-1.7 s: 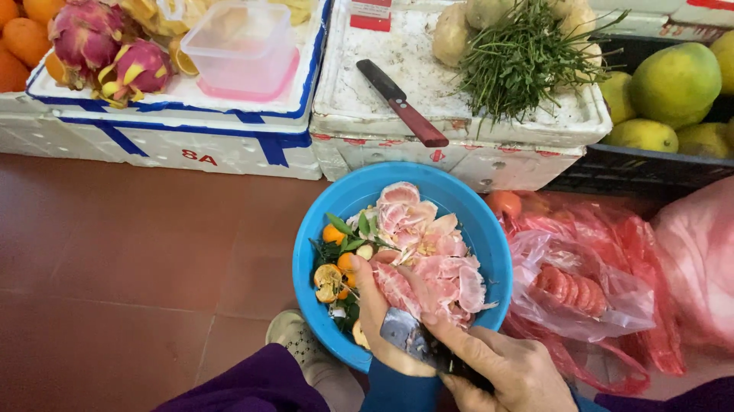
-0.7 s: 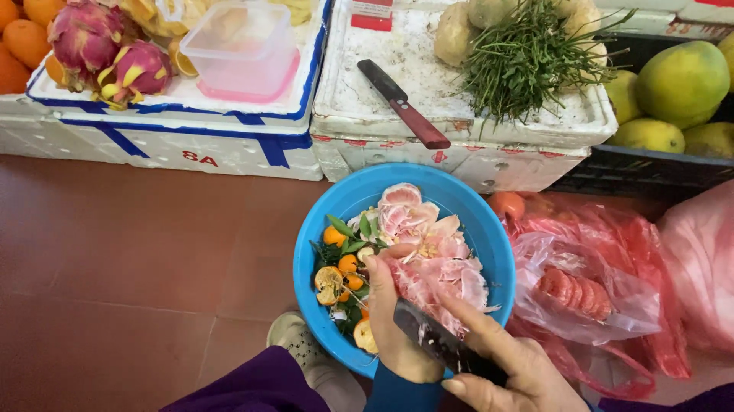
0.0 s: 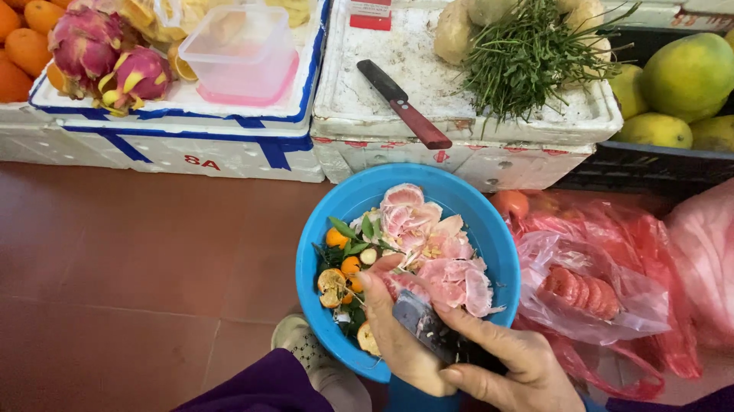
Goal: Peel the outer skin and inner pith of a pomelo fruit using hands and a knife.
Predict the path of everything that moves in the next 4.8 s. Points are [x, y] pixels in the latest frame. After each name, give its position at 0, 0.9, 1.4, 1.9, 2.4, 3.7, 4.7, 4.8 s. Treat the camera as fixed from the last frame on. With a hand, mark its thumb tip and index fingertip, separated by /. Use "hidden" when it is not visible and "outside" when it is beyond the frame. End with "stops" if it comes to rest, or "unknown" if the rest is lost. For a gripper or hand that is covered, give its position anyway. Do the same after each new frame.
dark-bladed knife with brown wooden handle: [453, 343] [467, 363] [452, 354] [444, 348] [499, 340] [453, 365] [462, 360] [458, 359]
peeled pink pomelo segment: [407, 286] [410, 288] [414, 289] [421, 291] [451, 324] [424, 309] [429, 309] [431, 312]
left hand: [354, 285]/[396, 261] [352, 276]/[407, 271] [361, 287]/[412, 285] [382, 281]/[417, 282] [419, 279]/[448, 281] [392, 320]/[423, 303] [388, 304]/[430, 296] [388, 304]/[430, 297]
right hand: [454, 378]/[446, 311] [473, 397]/[457, 313] [460, 389]/[450, 311] [461, 385]/[456, 319] [549, 362]/[492, 324] [469, 397]/[451, 322] [481, 396]/[463, 320] [478, 395]/[458, 320]

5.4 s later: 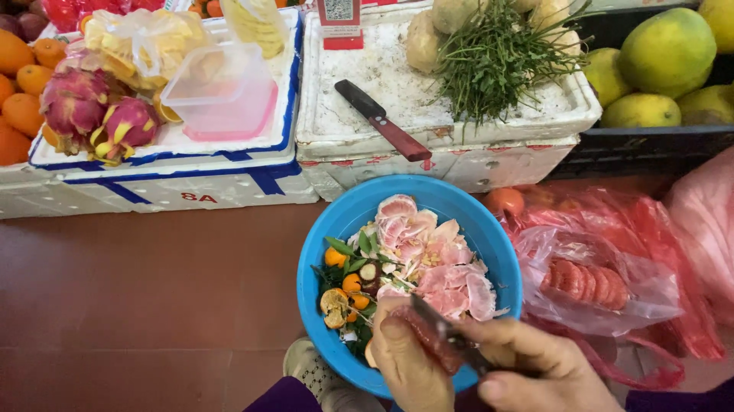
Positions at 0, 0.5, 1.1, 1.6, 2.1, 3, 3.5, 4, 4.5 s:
dark-bladed knife with brown wooden handle: [461, 346] [440, 336] [455, 362] [455, 362] [455, 362] [455, 362] [455, 362] [501, 337] [566, 302]
peeled pink pomelo segment: [429, 338] [376, 321] [367, 324] [458, 319] [601, 260] [613, 275] [621, 284] stops
pomelo segment with pale membrane and seeds: [396, 207] [396, 207] [396, 207] [396, 207] [396, 207] [396, 207] [403, 202] [397, 202] [466, 289]
left hand: [382, 323]/[424, 315] [334, 295]/[379, 305] [323, 294]/[354, 306] [423, 294]/[456, 301] [461, 290]/[470, 287] [406, 277]/[399, 270] [397, 221]/[395, 206] [395, 222]/[378, 210] [425, 263]/[450, 249]
right hand: [487, 391]/[464, 333] [443, 344]/[435, 302] [453, 304]/[451, 293] [452, 327]/[453, 307] [600, 260]/[605, 256] [532, 276]/[536, 262] unknown

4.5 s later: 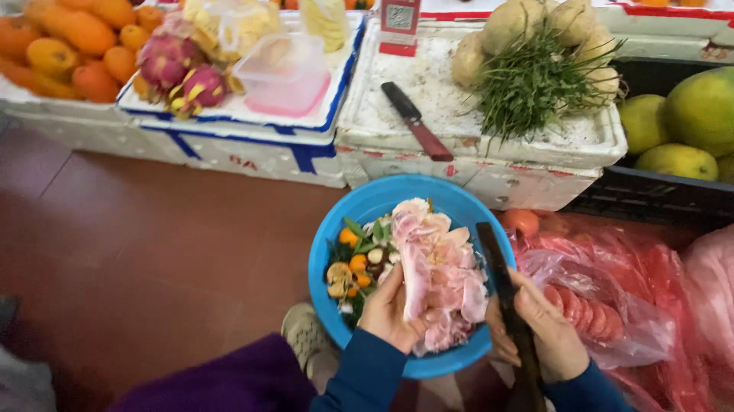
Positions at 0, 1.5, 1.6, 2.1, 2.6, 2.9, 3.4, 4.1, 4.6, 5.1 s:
dark-bladed knife with brown wooden handle: [513, 315] [427, 359] [429, 357] [432, 358] [430, 357] [438, 358] [442, 352] [452, 331] [450, 341] [448, 323]
pomelo segment with pale membrane and seeds: [414, 282] [349, 300] [346, 299] [346, 298] [362, 304] [356, 302] [372, 303] [388, 329] [378, 332] [380, 334]
left hand: [394, 267]/[418, 257] [340, 286]/[354, 270] [338, 284]/[352, 268] [339, 284]/[354, 269] [365, 286]/[379, 278] [358, 284]/[374, 277] [378, 290]/[394, 287] [403, 295]/[418, 296] [390, 296]/[410, 281] [399, 300]/[416, 293]
right hand: [522, 296]/[494, 265] [424, 388]/[416, 322] [428, 389]/[421, 325] [434, 392]/[429, 326] [432, 390]/[436, 317] [441, 395]/[442, 313] [441, 388]/[441, 307] [457, 357]/[438, 304] [449, 372]/[437, 303] [456, 350]/[436, 309]

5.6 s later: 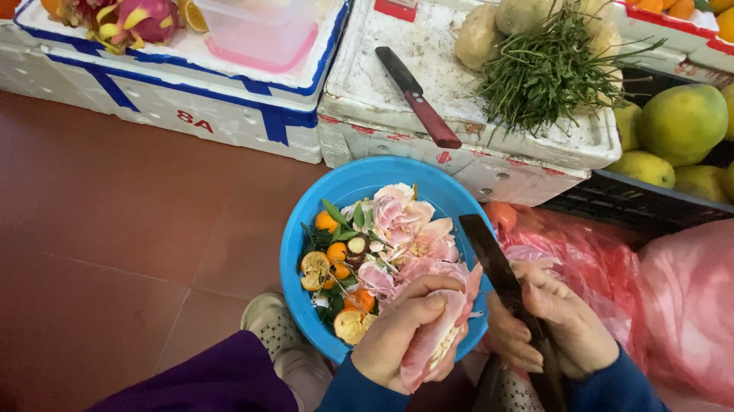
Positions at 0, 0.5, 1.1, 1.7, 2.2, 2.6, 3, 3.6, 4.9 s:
dark-bladed knife with brown wooden handle: [518, 309] [438, 355] [436, 346] stops
pomelo segment with pale membrane and seeds: [434, 333] [402, 295] [407, 289] [409, 293] [400, 293] [415, 301] [407, 285] [395, 268] [395, 296]
left hand: [437, 301]/[460, 290] [372, 263]/[403, 262] [386, 265]/[404, 258] [380, 267]/[401, 256] [368, 269]/[396, 260] [397, 286]/[412, 265] [395, 285]/[396, 260] [380, 274]/[369, 241] [384, 270]/[398, 254]
right hand: [541, 287]/[497, 291] [437, 290]/[440, 288] [431, 298]/[431, 294] [435, 298]/[435, 292] [424, 307]/[422, 297] [435, 301]/[435, 296] [443, 293]/[444, 293] [411, 303]/[408, 307] [461, 270]/[470, 270]

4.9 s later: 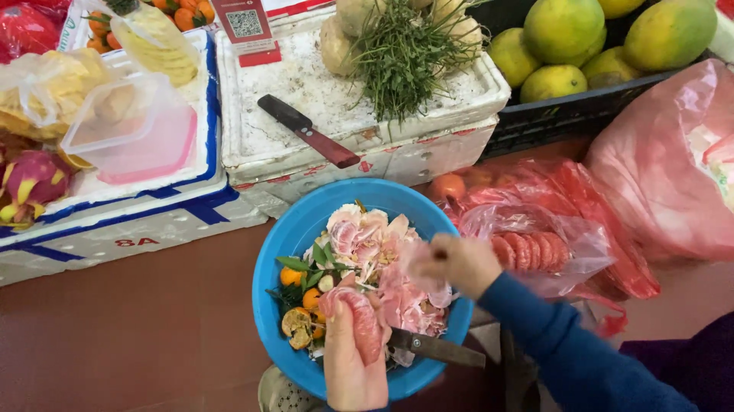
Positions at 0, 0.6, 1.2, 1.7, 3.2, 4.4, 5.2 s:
pomelo segment with pale membrane and seeds: [358, 320] [369, 286] [375, 284] [378, 284] [388, 290] [396, 300] [381, 303]
left hand: [334, 303]/[349, 277] [343, 296]/[337, 285] [361, 297]/[361, 279] [370, 301]/[361, 273] [380, 304]/[379, 280] [377, 306]/[394, 277] [399, 310]/[379, 273]
right hand: [420, 261]/[430, 257] [398, 299]/[386, 264] [406, 277]/[397, 256] [404, 281]/[395, 263] [407, 274]/[403, 259] [419, 274]/[413, 266] [410, 311]/[405, 300]

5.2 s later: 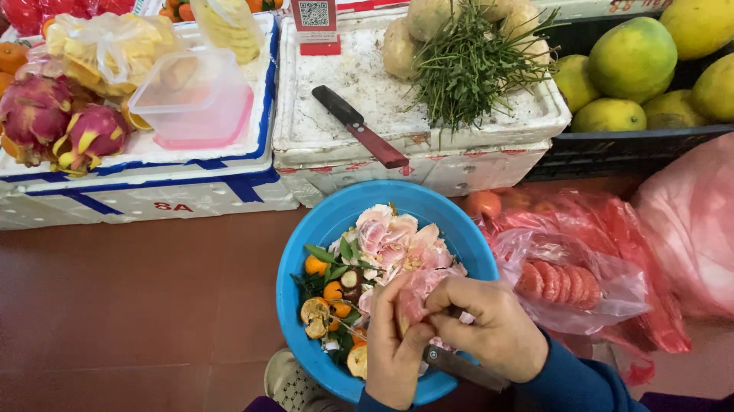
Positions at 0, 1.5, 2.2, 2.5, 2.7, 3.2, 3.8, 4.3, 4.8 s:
pomelo segment with pale membrane and seeds: [409, 309] [395, 324] [382, 308] [374, 310] [371, 316] [374, 315] [377, 312] [395, 303] [386, 299]
left hand: [428, 318]/[410, 278] [382, 323]/[389, 300] [369, 308]/[362, 280] [344, 299]/[357, 277] [338, 302]/[356, 276] [355, 296]/[364, 276] [333, 295]/[368, 267] [378, 296]/[375, 275] [388, 302]/[376, 283]
right hand: [438, 320]/[434, 309] [424, 316]/[426, 313] [409, 328]/[407, 326] [408, 330]/[406, 326] [398, 338]/[401, 329] [413, 333]/[420, 325] [430, 293]/[439, 288] [407, 301]/[407, 293] [404, 303]/[407, 299]

